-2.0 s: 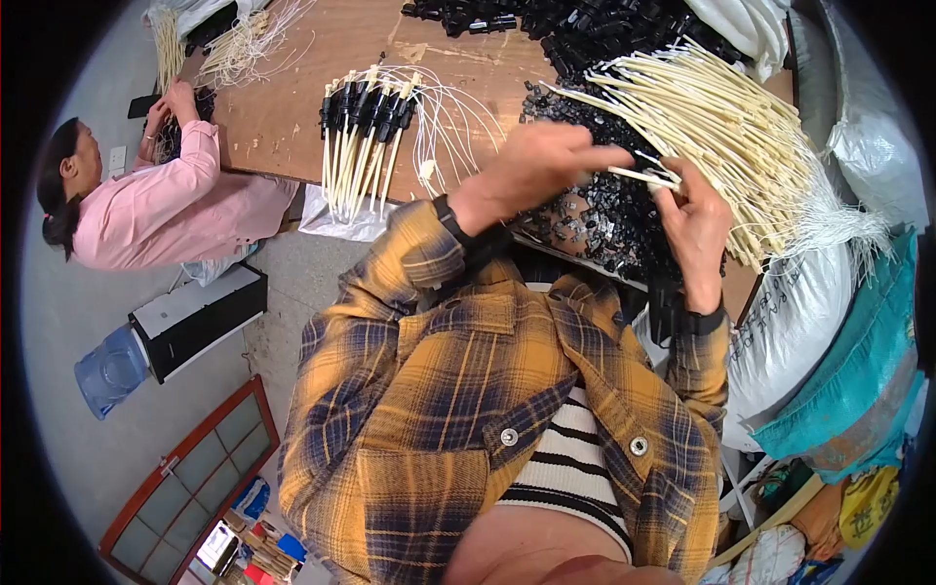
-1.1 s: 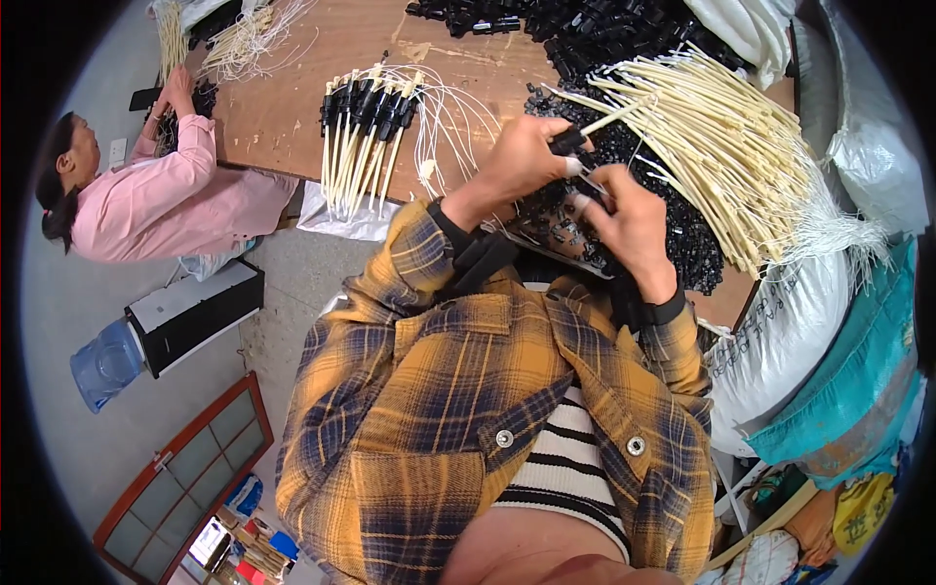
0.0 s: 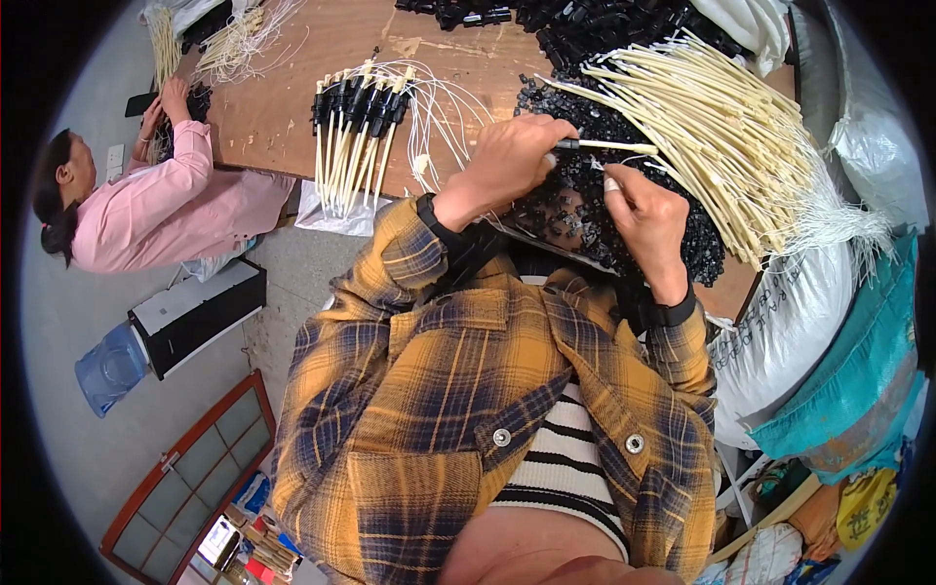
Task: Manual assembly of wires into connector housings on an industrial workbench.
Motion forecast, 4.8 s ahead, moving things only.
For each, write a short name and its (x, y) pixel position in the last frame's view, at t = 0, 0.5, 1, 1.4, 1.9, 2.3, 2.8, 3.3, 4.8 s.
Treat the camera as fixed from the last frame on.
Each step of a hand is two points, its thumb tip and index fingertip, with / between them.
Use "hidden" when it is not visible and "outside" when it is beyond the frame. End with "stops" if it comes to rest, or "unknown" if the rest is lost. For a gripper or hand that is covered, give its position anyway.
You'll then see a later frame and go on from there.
cream plastic rod with white wire: (588, 143) (588, 164) (603, 188) (581, 182) (593, 175) (618, 175) (609, 174) (548, 171) hidden
black connector housing: (565, 143) (576, 164) (584, 183) (604, 184) (605, 178) (584, 161) (575, 166) (550, 176) hidden
left hand: (552, 155)/(571, 135) (562, 166)/(589, 162) (578, 175)/(586, 174) (526, 76)/(543, 60) (601, 177)/(628, 175) (582, 156)/(591, 142) (565, 173)/(593, 155) (544, 166)/(560, 156) (510, 99)/(538, 81)
right hand: (610, 181)/(608, 169) (597, 181)/(594, 168) (596, 185)/(591, 171) (625, 177)/(618, 175) (611, 175)/(596, 166) (597, 167)/(604, 157) (610, 188)/(597, 164) (562, 177)/(580, 181) (652, 179)/(654, 170)

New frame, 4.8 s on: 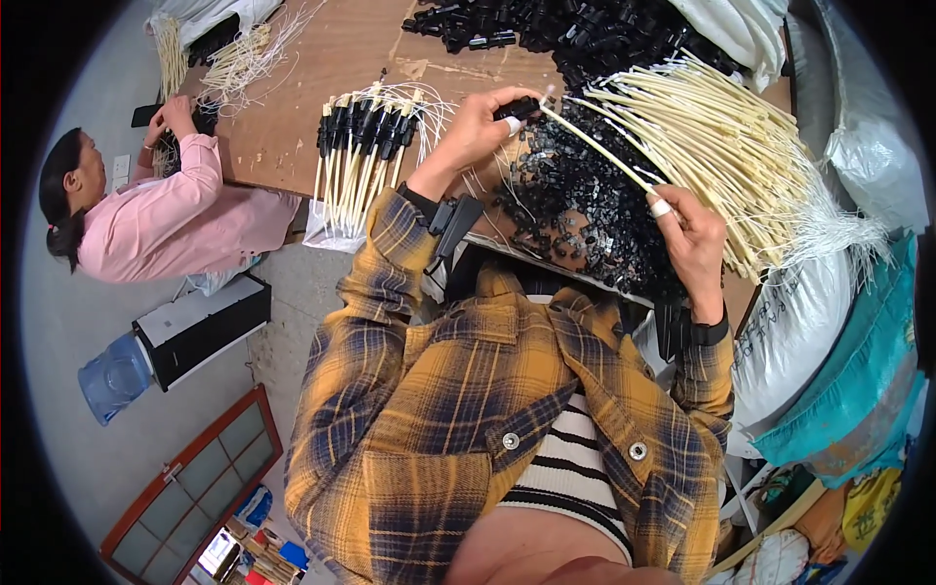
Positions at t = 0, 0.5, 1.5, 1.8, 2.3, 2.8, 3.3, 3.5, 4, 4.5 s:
cream plastic rod with white wire: (600, 149) (602, 183) (514, 171) (520, 177) (518, 195) (547, 210) (544, 205) (545, 201) (529, 189) (544, 175)
black connector housing: (516, 110) (540, 145) (568, 169) (580, 183) (578, 197) (598, 209) (597, 204) (598, 200) (606, 195) (582, 178)
left hand: (515, 122)/(542, 104) (536, 138)/(562, 139) (545, 174)/(574, 164) (562, 189)/(591, 166) (580, 196)/(584, 192) (503, 137)/(513, 127) (510, 139)/(515, 124) (506, 134)/(511, 120) (610, 195)/(619, 185) (576, 183)/(592, 175)
right hand: (653, 200)/(655, 191) (634, 217)/(636, 207) (608, 192)/(607, 183) (602, 193)/(602, 178) (596, 200)/(592, 188) (619, 197)/(611, 197) (617, 197)/(609, 198) (617, 193)/(609, 194) (600, 186)/(591, 184) (603, 177)/(605, 174)

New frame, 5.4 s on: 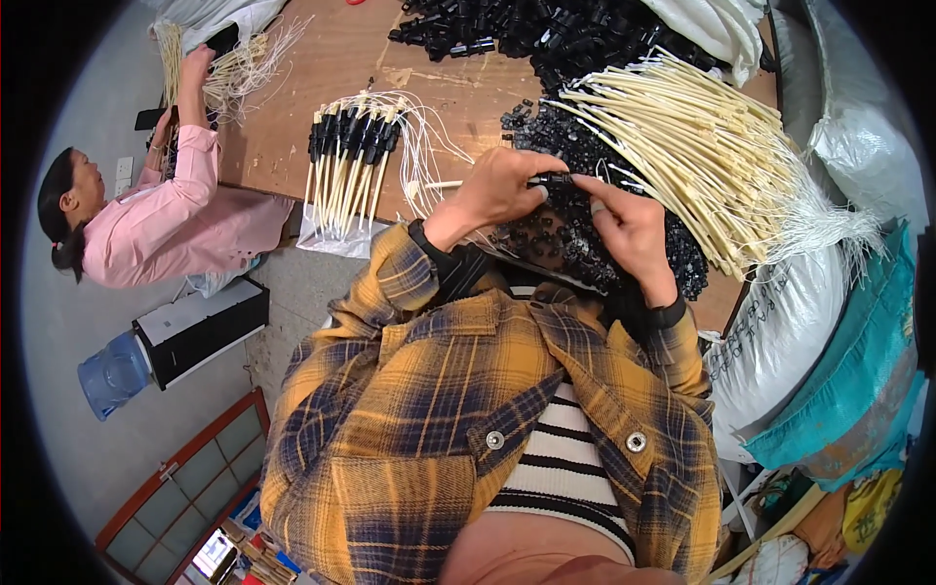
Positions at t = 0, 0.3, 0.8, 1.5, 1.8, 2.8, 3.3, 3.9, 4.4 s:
cream plastic rod with white wire: (490, 181) (482, 179) (348, 181) hidden hidden hidden hidden hidden hidden
black connector housing: (551, 181) (553, 185) (359, 134) hidden hidden hidden hidden hidden hidden
cream plastic rod with white wire: hidden hidden hidden hidden hidden (600, 191) (567, 147) (663, 206) (560, 148)
black connector housing: hidden hidden hidden (474, 59) (496, 90) (538, 174) (542, 155) (630, 204) (537, 162)
left hand: (542, 193)/(565, 168) (532, 190)/(559, 166) (359, 142)/(347, 129) (477, 67)/(475, 53) (490, 103)/(483, 89) (554, 171)/(560, 166) (545, 161)/(530, 161) (634, 220)/(619, 211) (546, 179)/(550, 166)
right hand: (592, 200)/(579, 173) (569, 188)/(583, 183) (540, 151)/(533, 136) (668, 195)/(673, 187) (669, 194)/(673, 191) (631, 184)/(638, 156) (582, 211)/(586, 203) (852, 361)/(843, 356) (566, 208)/(575, 192)

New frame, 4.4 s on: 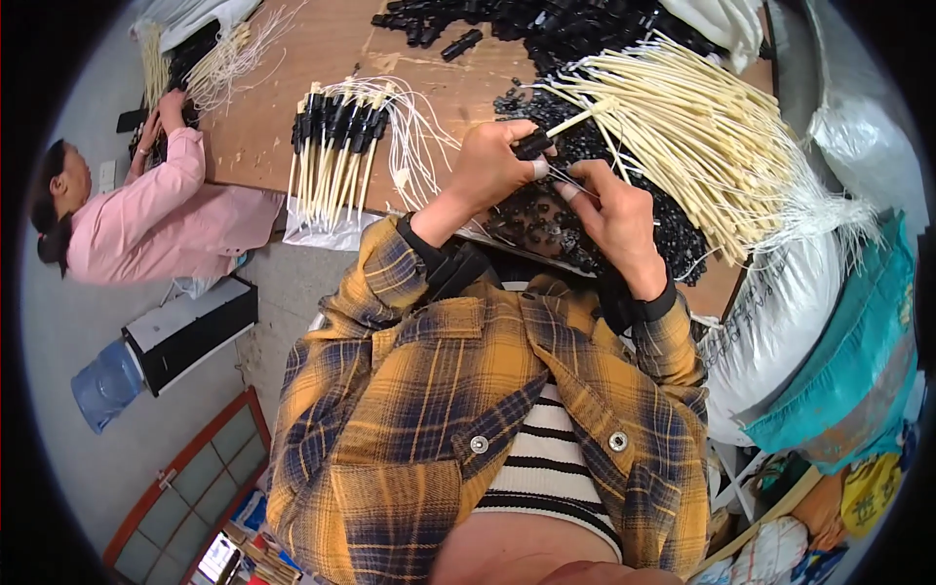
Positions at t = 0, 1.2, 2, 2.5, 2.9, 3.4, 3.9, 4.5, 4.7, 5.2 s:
cream plastic rod with white wire: (556, 130) (488, 153) (506, 196) (519, 188) (518, 188) (525, 187) (493, 167) (510, 165) (495, 162) (482, 162)
black connector housing: (532, 145) (536, 165) (553, 194) (568, 187) (567, 187) (574, 188) (557, 161) (552, 155) (540, 148) (553, 169)
left hand: (541, 162)/(545, 149) (545, 175)/(547, 157) (498, 124)/(506, 110) (461, 119)/(467, 83) (457, 121)/(466, 92) (467, 113)/(480, 101) (559, 149)/(569, 133) (558, 155)/(565, 145) (549, 149)/(559, 138) (543, 177)/(566, 153)
right hand: (563, 192)/(572, 175) (563, 173)/(559, 161) (567, 183)/(565, 180) (588, 179)/(586, 178) (586, 177)/(583, 178) (589, 177)/(586, 180) (574, 165)/(567, 167) (574, 169)/(574, 165) (581, 175)/(582, 159) (585, 183)/(581, 167)

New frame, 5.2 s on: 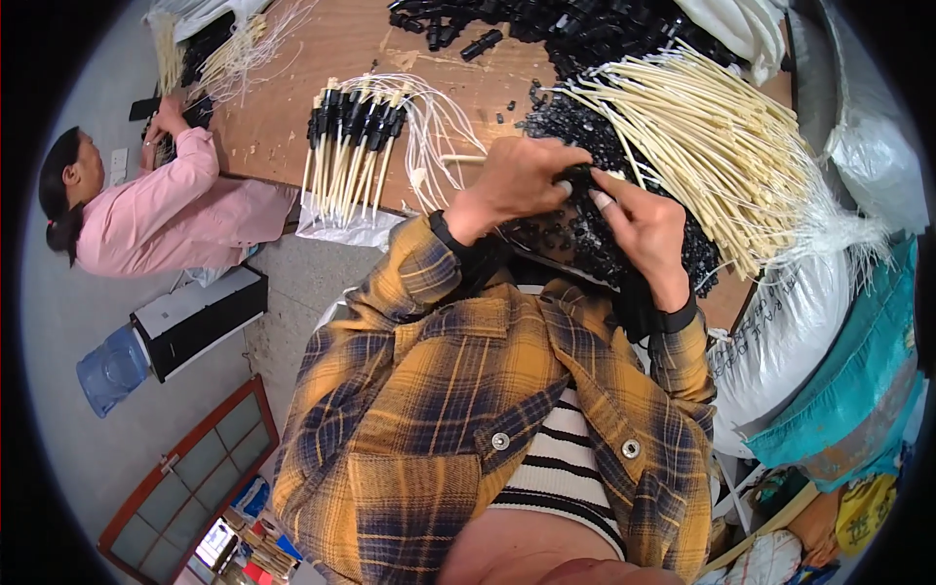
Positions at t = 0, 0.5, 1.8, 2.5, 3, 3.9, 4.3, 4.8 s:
cream plastic rod with white wire: (505, 165) (384, 163) hidden hidden hidden hidden hidden hidden
black connector housing: (575, 177) (406, 121) hidden hidden hidden hidden hidden hidden
cream plastic rod with white wire: (638, 175) hidden (578, 194) (555, 153) (503, 160) (514, 173) (533, 203) (531, 188)
black connector housing: (481, 44) (481, 44) (547, 152) (559, 154) (560, 159) (554, 171) (563, 200) (582, 193)
left hand: (564, 184)/(588, 162) (410, 121)/(407, 114) (541, 146)/(560, 151) (559, 166)/(575, 148) (540, 167)/(567, 148) (561, 182)/(580, 162) (541, 160)/(549, 150) (506, 117)/(517, 106)
right hand: (606, 193)/(603, 177) (580, 151)/(591, 119) (601, 215)/(603, 168) (572, 196)/(584, 183) (594, 176)/(593, 168) (583, 186)/(585, 174) (582, 194)/(578, 184) (600, 189)/(595, 187)

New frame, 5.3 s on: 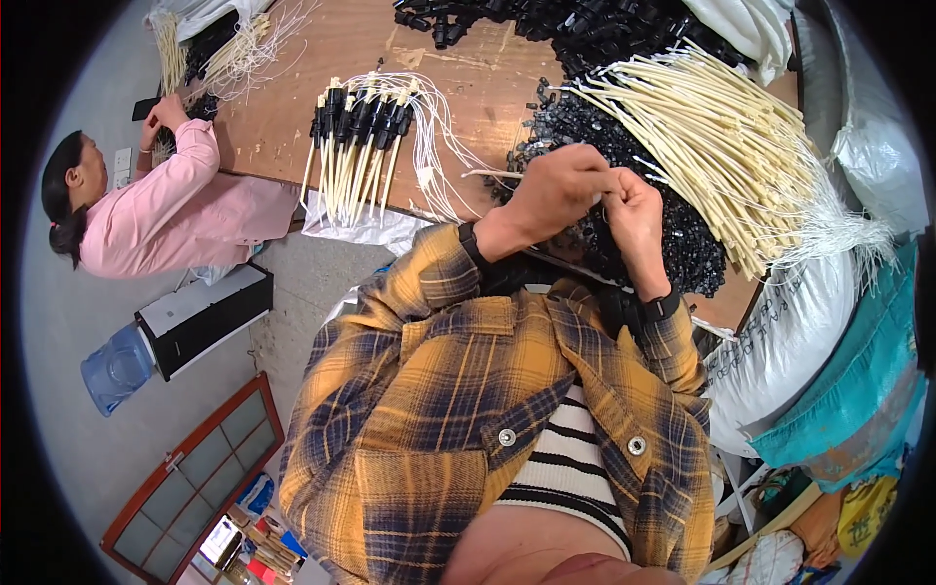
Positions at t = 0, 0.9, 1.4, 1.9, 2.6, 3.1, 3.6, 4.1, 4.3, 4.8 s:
cream plastic rod with white wire: (534, 178) (532, 174) (499, 164) (350, 165) hidden hidden hidden hidden hidden hidden
black connector housing: (597, 190) (593, 180) (575, 184) (364, 115) hidden hidden hidden hidden hidden hidden
cream plastic rod with white wire: hidden hidden hidden hidden (640, 131) (608, 135) (613, 170) (543, 153) (555, 157) (511, 166)
black connector housing: hidden hidden hidden hidden (540, 77) (523, 118) (524, 127) (554, 144) (559, 155) (565, 164)
left hand: (593, 186)/(616, 180) (576, 184)/(599, 156) (566, 185)/(574, 173) (393, 117)/(377, 99) (526, 84)/(548, 68) (526, 130)/(549, 110) (527, 132)/(548, 121) (555, 161)/(561, 150) (570, 172)/(577, 157) (545, 170)/(574, 157)
right hand: (602, 180)/(595, 177) (628, 185)/(619, 167) (592, 191)/(601, 186) (558, 209)/(563, 186) (692, 188)/(696, 178) (657, 177)/(660, 168) (666, 217)/(665, 206) (597, 208)/(601, 194) (588, 199)/(593, 185) (600, 182)/(598, 173)

